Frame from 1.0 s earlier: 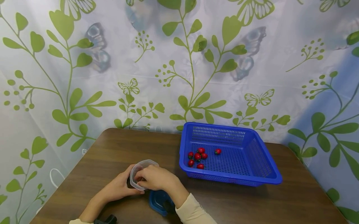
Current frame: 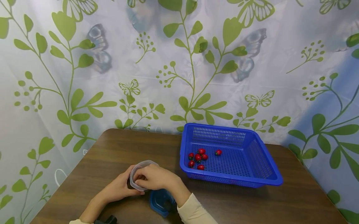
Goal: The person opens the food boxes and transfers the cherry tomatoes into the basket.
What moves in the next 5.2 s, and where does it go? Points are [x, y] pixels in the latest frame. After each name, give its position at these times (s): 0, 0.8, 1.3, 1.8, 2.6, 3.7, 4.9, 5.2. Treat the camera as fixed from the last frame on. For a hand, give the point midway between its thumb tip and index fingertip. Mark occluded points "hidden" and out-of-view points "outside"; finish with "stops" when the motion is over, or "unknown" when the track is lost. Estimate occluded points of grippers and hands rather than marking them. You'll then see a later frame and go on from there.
red cherry tomato: hidden hidden [138, 176] [141, 170] [148, 163] [163, 152] [179, 146] [185, 144]
right hand: [138, 183] [138, 184] [138, 179] [141, 170] [148, 163] [164, 152] [180, 146] [187, 144]

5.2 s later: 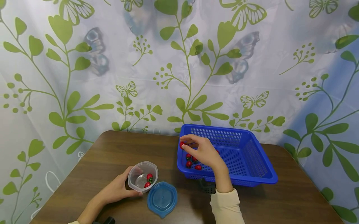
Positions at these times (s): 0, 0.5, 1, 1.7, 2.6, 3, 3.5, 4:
red cherry tomato: [182, 144] [189, 143] [196, 143] [201, 146] [198, 164] stops
right hand: [184, 145] [191, 144] [198, 144] [203, 144] [195, 144] [188, 146] [180, 148] [172, 152]

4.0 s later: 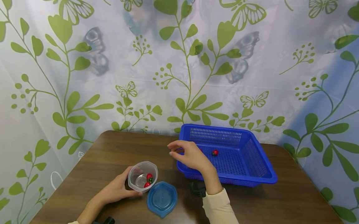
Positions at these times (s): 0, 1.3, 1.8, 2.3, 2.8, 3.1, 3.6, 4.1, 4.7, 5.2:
red cherry tomato: [149, 177] [149, 177] [149, 177] [149, 177] hidden hidden hidden hidden hidden [135, 183]
right hand: [172, 152] [152, 165] [146, 171] [141, 177] [137, 180] [136, 181] [139, 179] [139, 183] stops

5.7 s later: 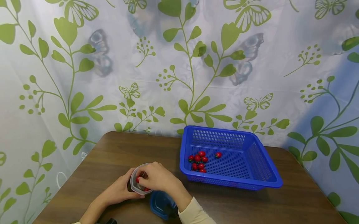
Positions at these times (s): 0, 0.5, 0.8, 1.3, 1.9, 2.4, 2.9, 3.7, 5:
red cherry tomato: [138, 180] [139, 176] [142, 173] [149, 166] [156, 160] [163, 154] [172, 150] [187, 145] [209, 143]
right hand: [139, 180] [141, 176] [144, 173] [150, 167] [157, 160] [166, 155] [175, 151] [189, 146] [212, 143]

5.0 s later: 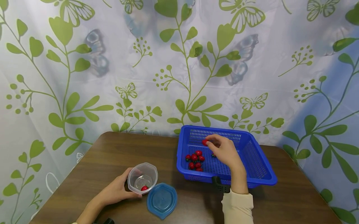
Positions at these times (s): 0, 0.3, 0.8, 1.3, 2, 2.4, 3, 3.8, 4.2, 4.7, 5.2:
red cherry tomato: [205, 142] [207, 143] [203, 162] stops
right hand: [209, 143] [212, 142] [211, 143] [205, 143] [195, 145] [191, 147] [181, 149] [171, 154] [164, 157] [158, 162] [151, 168]

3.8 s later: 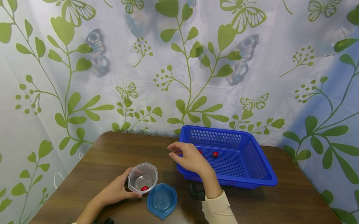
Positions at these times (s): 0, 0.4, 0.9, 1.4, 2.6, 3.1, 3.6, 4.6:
right hand: [171, 154] [164, 157] [158, 162] [151, 168] [140, 180] [136, 185] [136, 186] [135, 188]

